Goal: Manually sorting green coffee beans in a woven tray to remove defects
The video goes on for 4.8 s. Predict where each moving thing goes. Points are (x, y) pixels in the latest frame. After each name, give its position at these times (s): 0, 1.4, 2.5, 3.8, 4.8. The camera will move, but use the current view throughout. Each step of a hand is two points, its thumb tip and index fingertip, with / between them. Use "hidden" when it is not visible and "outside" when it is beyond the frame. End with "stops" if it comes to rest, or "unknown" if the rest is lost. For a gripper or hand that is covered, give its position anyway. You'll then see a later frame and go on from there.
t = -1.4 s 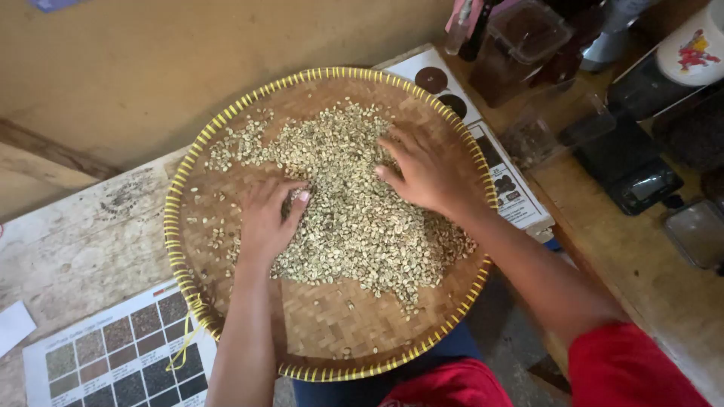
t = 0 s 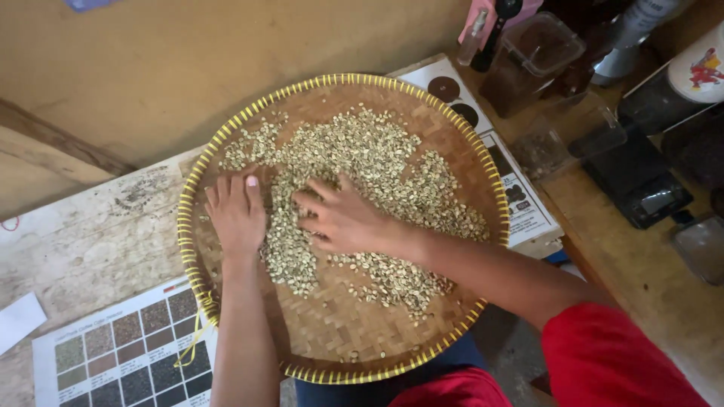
pile of green coffee beans: (360, 198) (350, 212) (352, 207) (362, 199) (367, 200)
left hand: (253, 180)/(247, 182) (275, 180)/(275, 169) (306, 206)/(302, 186) (299, 193)/(300, 184) (299, 188)/(298, 180)
right hand: (310, 237)/(302, 222) (353, 233)/(342, 220) (369, 221)/(361, 204) (345, 319)/(311, 299) (362, 315)/(321, 303)

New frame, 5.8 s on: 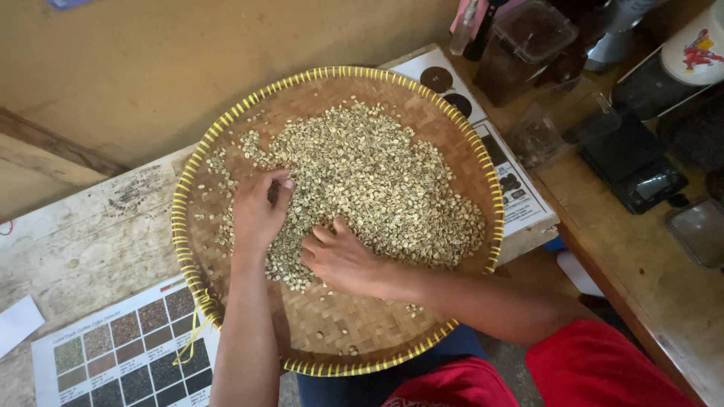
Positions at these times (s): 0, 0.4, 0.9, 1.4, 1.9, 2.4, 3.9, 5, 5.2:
few defective coffee beans: hidden hidden hidden hidden hidden (454, 285) (418, 230) hidden hidden
right hand: (322, 263)/(314, 255) (312, 227)/(310, 229) (362, 237)/(361, 253) (422, 304)/(424, 299) (421, 305)/(427, 302) (442, 285)/(437, 274) (407, 206)/(397, 216) (563, 83)/(566, 113) (565, 82)/(559, 105)

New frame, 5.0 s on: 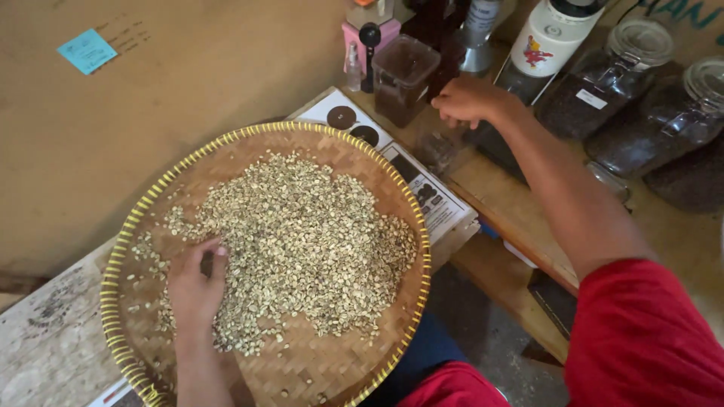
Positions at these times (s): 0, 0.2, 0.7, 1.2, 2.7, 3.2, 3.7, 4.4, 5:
pile of green coffee beans: (294, 243) (294, 243) (289, 239) (293, 238) (291, 236) (291, 236) (287, 238) (288, 237) (280, 238)
left hand: (223, 250)/(219, 241) (221, 252)/(216, 244) (214, 253)/(210, 242) (181, 251)/(179, 243) (180, 254)/(176, 234) (187, 253)/(181, 234) (198, 252)/(184, 234) stops
right hand: (431, 101)/(445, 124) (430, 101)/(435, 120) (339, 354)/(295, 324) (242, 291)/(233, 285) outside (293, 385)/(263, 402) (279, 265)/(281, 263) (272, 270)/(272, 267) (271, 261)/(271, 262)

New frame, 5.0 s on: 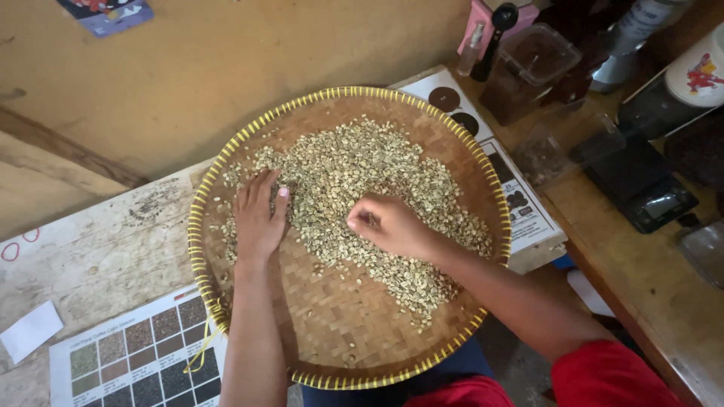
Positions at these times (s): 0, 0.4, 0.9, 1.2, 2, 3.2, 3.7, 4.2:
left hand: (286, 192)/(280, 171) (285, 192)/(279, 171) (290, 195)/(280, 172) (290, 195)/(279, 174) (291, 193)/(281, 174) (289, 193)/(279, 172) (288, 193)/(278, 173) (380, 232)/(376, 195)
right hand: (354, 222)/(353, 223) (377, 201)/(367, 201) (348, 217)/(334, 208) (346, 222)/(341, 217) (320, 228)/(320, 232) (367, 168)/(355, 181) (363, 224)/(359, 219) (382, 183)/(378, 175)

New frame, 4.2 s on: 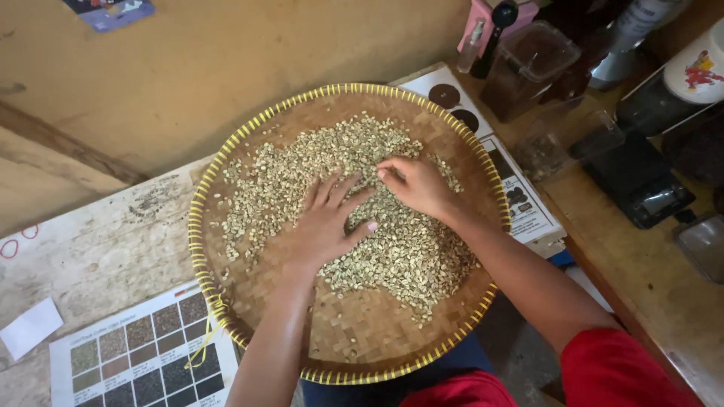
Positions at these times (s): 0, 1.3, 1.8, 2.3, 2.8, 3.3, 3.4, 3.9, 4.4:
left hand: (381, 228)/(377, 191) (345, 220)/(341, 211) (304, 191)/(286, 178) (316, 192)/(313, 172) (311, 203)/(317, 197) (301, 192)/(307, 177) (301, 193)/(307, 178) (305, 189)/(308, 176) (325, 194)/(317, 177)
right hand: (383, 179)/(379, 171) (380, 177)/(379, 178) (379, 171)/(376, 166) (337, 242)/(339, 235) (368, 178)/(364, 167) (356, 209)/(353, 207) (356, 198)/(348, 197) (354, 205)/(358, 205) (384, 163)/(386, 155)

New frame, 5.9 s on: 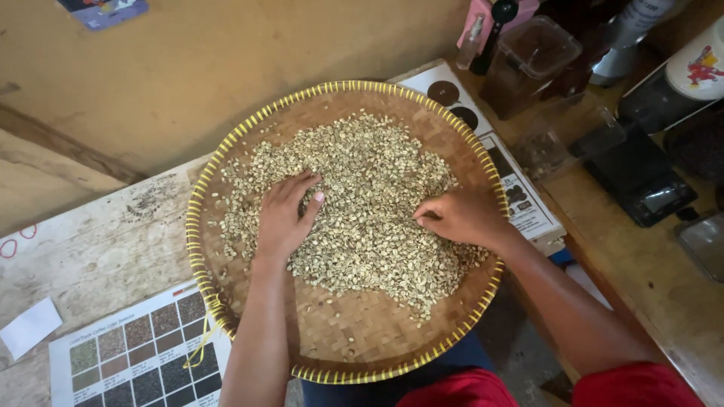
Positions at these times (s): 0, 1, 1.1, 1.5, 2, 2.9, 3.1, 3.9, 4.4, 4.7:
left hand: (323, 195)/(322, 178) (323, 194)/(321, 178) (322, 195)/(321, 178) (322, 195)/(321, 179) (322, 196)/(321, 179) (323, 194)/(322, 178) (323, 195)/(321, 177) (323, 195)/(322, 176) (317, 194)/(318, 180) (290, 191)/(302, 177)
right hand: (424, 225)/(418, 222) (416, 218)/(409, 215) (415, 222)/(408, 218) (413, 224)/(406, 220) (410, 216)/(407, 214) (428, 199)/(424, 208) (422, 201)/(400, 192) (595, 97)/(570, 112) (449, 224)/(429, 205) (353, 364)/(319, 346)

